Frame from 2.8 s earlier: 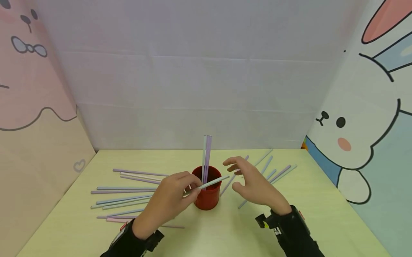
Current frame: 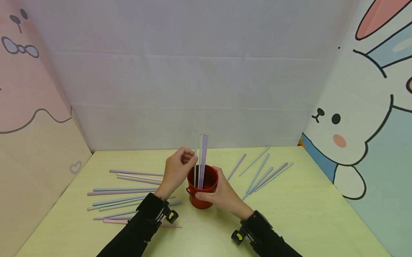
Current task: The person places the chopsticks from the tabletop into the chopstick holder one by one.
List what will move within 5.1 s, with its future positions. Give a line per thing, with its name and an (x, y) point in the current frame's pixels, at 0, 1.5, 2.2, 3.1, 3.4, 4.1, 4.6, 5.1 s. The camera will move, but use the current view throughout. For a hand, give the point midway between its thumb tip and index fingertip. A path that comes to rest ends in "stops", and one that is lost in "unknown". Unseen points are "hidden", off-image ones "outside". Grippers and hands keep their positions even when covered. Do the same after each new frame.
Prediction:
light green chopstick: (274, 177) hidden (273, 178) (269, 187) (250, 189) (213, 198) (207, 201) (204, 199)
left hand: (195, 157) (190, 197) (204, 226) (203, 220) (200, 210) (202, 199) (200, 200) (199, 202)
right hand: (201, 180) (257, 168) (281, 174) (281, 180) (268, 184) (232, 197) (212, 200) (207, 199)

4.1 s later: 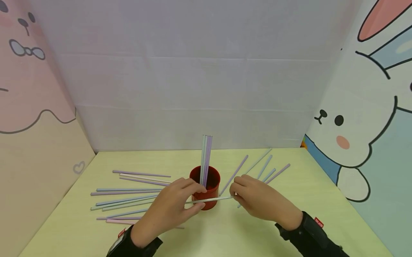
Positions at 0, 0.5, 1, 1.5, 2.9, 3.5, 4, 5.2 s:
light green chopstick: (216, 199) (209, 201) (206, 200) (208, 192) (196, 145) (198, 155) (197, 159) hidden
left hand: (204, 199) (202, 201) (202, 203) (195, 195) (195, 146) (198, 158) (196, 163) (195, 164)
right hand: (234, 198) (215, 201) (210, 200) (222, 170) (202, 179) (202, 179) unknown

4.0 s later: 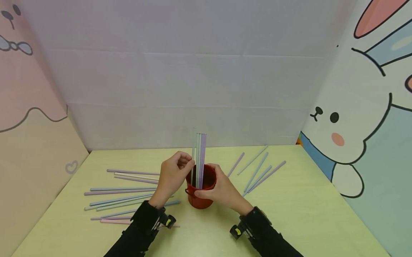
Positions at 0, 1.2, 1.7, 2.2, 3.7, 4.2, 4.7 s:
purple chopstick: (267, 176) (267, 176) (267, 176) (266, 177) (231, 193) (209, 191) (208, 191)
left hand: (192, 162) (191, 163) (217, 195) (234, 221) (211, 194) (208, 194) (205, 193)

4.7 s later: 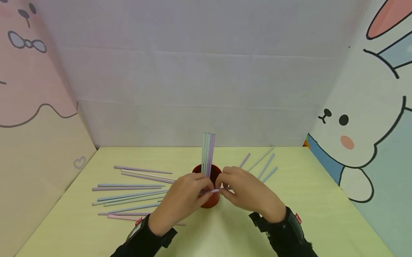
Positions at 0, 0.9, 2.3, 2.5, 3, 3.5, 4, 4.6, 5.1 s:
purple chopstick: (215, 191) (195, 156) (211, 155) (212, 158) stops
light blue chopstick: (267, 178) (267, 178) (267, 178) (267, 178) (267, 178) (267, 178) (267, 178) (258, 186) (257, 192)
left hand: (211, 192) (194, 160) (211, 155) (211, 158) (211, 161) (211, 173) (226, 208) (228, 222) (227, 218)
right hand: (219, 190) (210, 178) (205, 178) (204, 178) (205, 178) (216, 177) (261, 174) (269, 178) (270, 183)

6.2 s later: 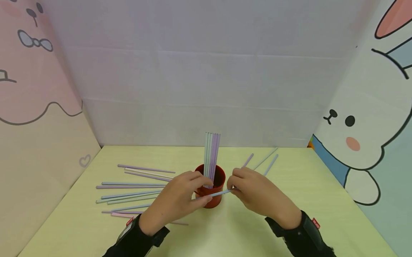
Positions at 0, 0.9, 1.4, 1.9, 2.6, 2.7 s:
light blue chopstick: (220, 193) (211, 189) (196, 169) (190, 159) (194, 139) (197, 138)
left hand: (210, 194) (207, 192) (194, 173) (190, 162) (194, 137) (197, 136)
right hand: (231, 191) (215, 188) (217, 165) (209, 176) stops

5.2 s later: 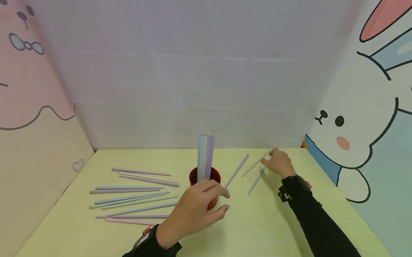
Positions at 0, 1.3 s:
light blue chopstick: (260, 176) (255, 164)
left hand: (226, 202) (204, 173)
right hand: (265, 158) (254, 146)

